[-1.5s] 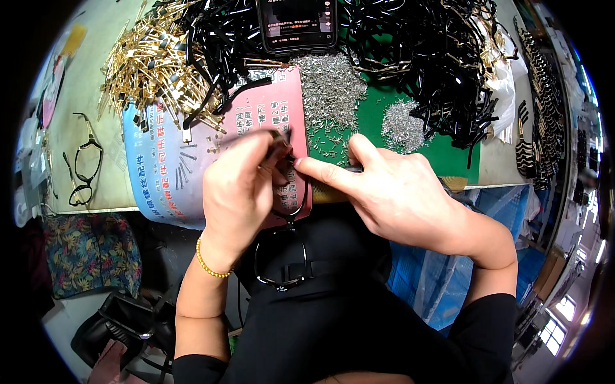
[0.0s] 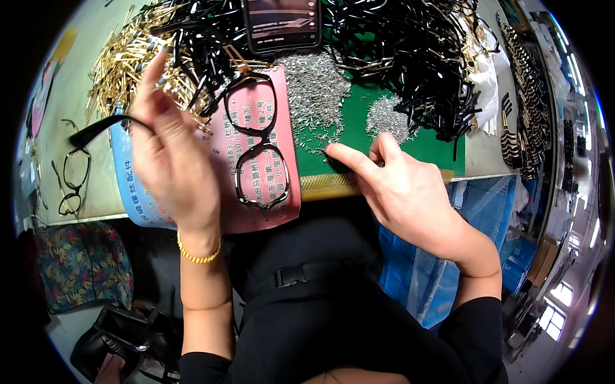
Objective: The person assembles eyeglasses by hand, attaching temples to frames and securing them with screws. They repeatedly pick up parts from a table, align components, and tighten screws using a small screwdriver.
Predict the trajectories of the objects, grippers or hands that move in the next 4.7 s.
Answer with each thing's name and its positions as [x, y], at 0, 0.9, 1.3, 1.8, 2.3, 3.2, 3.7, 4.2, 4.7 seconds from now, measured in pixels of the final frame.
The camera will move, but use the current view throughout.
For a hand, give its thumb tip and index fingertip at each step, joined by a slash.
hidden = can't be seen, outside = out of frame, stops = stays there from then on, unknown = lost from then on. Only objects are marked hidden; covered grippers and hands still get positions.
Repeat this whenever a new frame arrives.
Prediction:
black eyeglass frame: [261, 139] [259, 142] [256, 121] [258, 121] [259, 119] [109, 153] [67, 173] [73, 158] [73, 158]
small electric screwdriver: hidden [359, 158] hidden hidden hidden [338, 188] [378, 179] [409, 178] [443, 66]
black and gold temple arm: [207, 53] [207, 53] [183, 35] [181, 34] [177, 36] [94, 99] [78, 117] hidden hidden
black and gold temple arm: [115, 121] [270, 282] [225, 251] [229, 261] [231, 255] [80, 191] [46, 166] hidden hidden
left hand: [159, 93]/[161, 60] [284, 230]/[273, 232] [261, 203]/[252, 204] [262, 203]/[259, 198] [247, 195]/[257, 196] [238, 292]/[219, 299] [83, 147]/[64, 138] [126, 107]/[129, 97] [131, 94]/[134, 76]
right hand: [368, 176]/[340, 149] [367, 173]/[316, 135] [344, 203]/[300, 176] [337, 207]/[290, 177] [332, 210]/[296, 180] [335, 202]/[321, 175] [374, 179]/[347, 174] [386, 182]/[378, 168] [443, 74]/[453, 71]

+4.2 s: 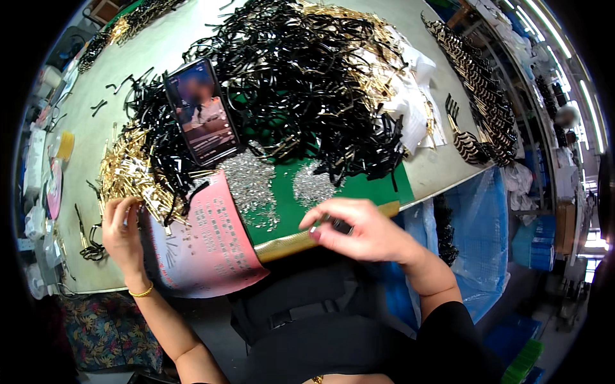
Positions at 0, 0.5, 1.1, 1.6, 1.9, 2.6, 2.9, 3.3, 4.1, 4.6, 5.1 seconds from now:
small electric screwdriver: [338, 226] [354, 111] [385, 132] [416, 156] [346, 252] [344, 265] [343, 264] [333, 266] [323, 252] [316, 243] [329, 259]
black temple arm: hidden hidden hidden [382, 176] [314, 261] [310, 268] [314, 272] [321, 276] [254, 199] [267, 192] [293, 203]
gold metal temple piece: hidden hidden hidden hidden [294, 267] [278, 272] [289, 278] [306, 278] [260, 239] [261, 232] [276, 233]
left hand: [132, 207]/[131, 200] [132, 202]/[131, 188] [188, 226]/[190, 216] [192, 245]/[194, 227] [285, 270]/[293, 264] [275, 274]/[257, 255] [288, 279]/[282, 267] [293, 280]/[298, 277] [267, 242]/[268, 236] [265, 238]/[271, 229] [277, 242]/[271, 226]
right hand: [317, 235]/[309, 225] [356, 119]/[364, 113] [357, 131]/[370, 125] [384, 162]/[383, 158] [323, 271]/[307, 260] [319, 276]/[301, 266] [323, 278]/[322, 268] [319, 280]/[325, 262] [343, 221]/[315, 205] [304, 246]/[282, 225] [300, 254]/[291, 230]

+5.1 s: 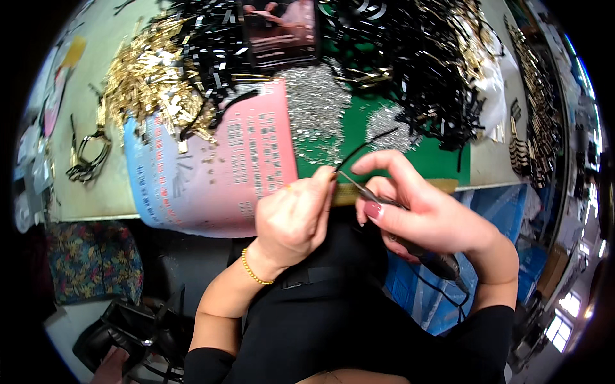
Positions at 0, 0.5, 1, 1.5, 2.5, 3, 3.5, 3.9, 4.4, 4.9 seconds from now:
small electric screwdriver: [399, 226] [413, 201] [428, 173] [425, 201] [406, 213] [396, 219] [419, 66] outside [471, 26] [523, 81]
black temple arm: [363, 146] [193, 130] [127, 149] [326, 256] [287, 214] [298, 205] [251, 217] [215, 225] [235, 230] [212, 241]
black temple arm: [234, 101] [229, 102] [322, 135] [414, 180] [326, 138] [339, 131] [355, 148] [205, 114] [228, 117] [179, 140]
gold metal temple piece: hidden hidden hidden [356, 207] [318, 183] [325, 174] hidden hidden hidden hidden
left hand: [328, 187]/[331, 166] [189, 142]/[175, 143] [122, 164]/[117, 142] [347, 218]/[353, 207] [321, 195]/[326, 180] [326, 188]/[330, 168] [312, 185]/[327, 161] [232, 153]/[238, 137] [241, 155]/[247, 136] [219, 162]/[220, 136]
right hand: [370, 211]/[356, 177] [259, 108]/[256, 96] [378, 191]/[391, 183] [390, 193]/[400, 186] [397, 189]/[378, 163] [369, 200]/[348, 169] [368, 208]/[371, 168] [397, 6]/[424, 7] outside/[434, 7] [513, 7]/[506, 24]

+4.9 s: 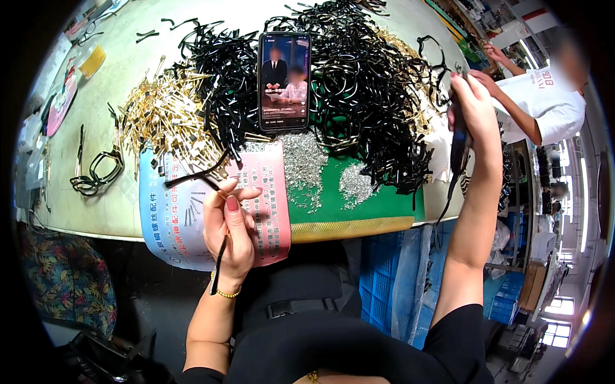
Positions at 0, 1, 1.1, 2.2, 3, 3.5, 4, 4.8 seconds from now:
black eyeglass frame: [434, 69] [265, 223] [265, 223] [269, 262] [271, 263] [270, 263] [269, 266] [270, 202]
small electric screwdriver: [459, 130] hidden hidden [323, 220] [318, 221] [316, 218] [315, 215] [301, 198]
black temple arm: [218, 264] [162, 193] [162, 190] [235, 187] [249, 190] [257, 177] [248, 161] [235, 134]
black temple arm: [197, 177] [171, 165] [169, 163] [248, 176] [251, 182] [265, 163] [263, 190] [231, 109]
gold metal temple piece: hidden [213, 177] [213, 174] [268, 198] [269, 197] [270, 190] hidden hidden
left hand: [230, 199]/[231, 179] [215, 182]/[216, 165] [217, 179]/[218, 163] [262, 203]/[267, 192] [263, 201]/[267, 197] [267, 198]/[266, 191] [264, 211]/[269, 198] [247, 142]/[250, 134]
right hand: [453, 73]/[447, 87] [346, 229]/[325, 206] [346, 229]/[325, 206] [327, 234]/[289, 214] [321, 234]/[286, 211] [312, 228]/[288, 207] [310, 224]/[291, 203] [309, 208]/[300, 178]

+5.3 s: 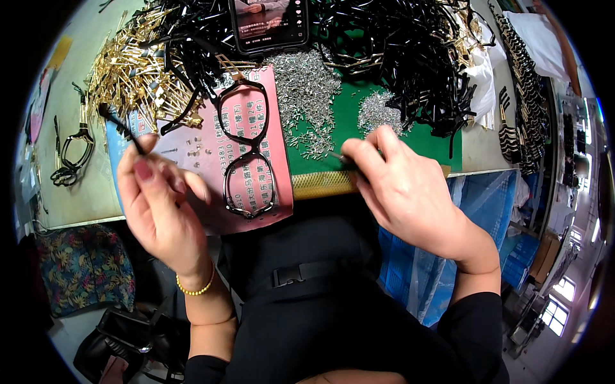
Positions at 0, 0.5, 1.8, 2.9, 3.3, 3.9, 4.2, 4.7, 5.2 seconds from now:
black eyeglass frame: [252, 149] [252, 149] [248, 124] [251, 120] [255, 125] [81, 162] [76, 175] stops
small electric screwdriver: [348, 160] [370, 165] hidden hidden hidden [368, 162] [381, 161] [430, 90] [425, 78]
black temple arm: [123, 128] hidden [216, 263] [220, 264] [207, 238] [48, 150] hidden hidden hidden
black temple arm: [183, 39] [183, 39] [160, 40] [158, 47] [108, 77] [80, 101] hidden hidden hidden
gold metal temple piece: hidden [184, 237] [250, 201] [247, 213] [240, 218] hidden hidden hidden hidden
gold metal temple piece: [227, 65] [227, 65] [227, 49] [226, 49] hidden hidden hidden hidden hidden
left hand: [137, 169]/[142, 135] [202, 212]/[198, 206] [260, 211]/[248, 204] [251, 208]/[247, 199] [252, 203]/[247, 197] [81, 144]/[73, 154] [105, 125]/[91, 124] [112, 129]/[114, 116] [188, 159]/[190, 151]
right hand: [370, 177]/[348, 151] [370, 181]/[329, 154] [330, 201]/[276, 177] [317, 199]/[280, 173] [305, 195]/[285, 165] [347, 180]/[349, 170] [359, 172]/[354, 160] [429, 102]/[434, 95] [427, 84]/[426, 76]

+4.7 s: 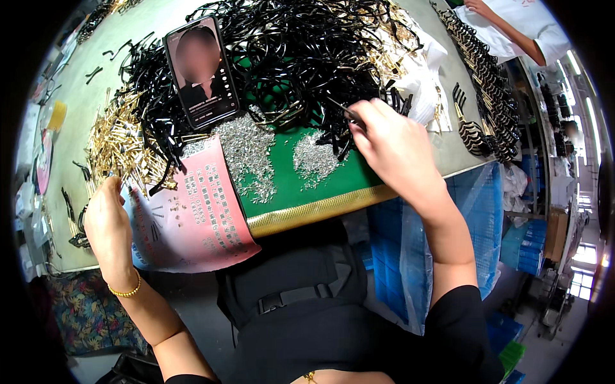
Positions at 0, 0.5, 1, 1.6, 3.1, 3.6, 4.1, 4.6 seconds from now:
small electric screwdriver: [354, 117] [350, 106] [411, 99] [372, 178] [323, 229] [322, 226] [304, 227] [313, 224]
black temple arm: hidden hidden hidden [311, 191] [275, 170] [277, 168] [282, 182] [252, 209]
gold metal temple piece: hidden [171, 206] [215, 208] [288, 221] [261, 210] [266, 207] [261, 212] hidden
left hand: [112, 193]/[112, 184] [169, 215]/[169, 209] [218, 219]/[223, 203] [286, 229]/[291, 196] [266, 218]/[267, 207] [268, 218]/[264, 205] [249, 218]/[244, 200] [124, 199]/[127, 199]
right hand: [356, 128]/[358, 120] [353, 111]/[349, 104] [373, 100]/[373, 90] [333, 181]/[338, 177] [292, 223]/[275, 203] [294, 219]/[276, 201] [289, 240]/[280, 205] [181, 176]/[172, 168]

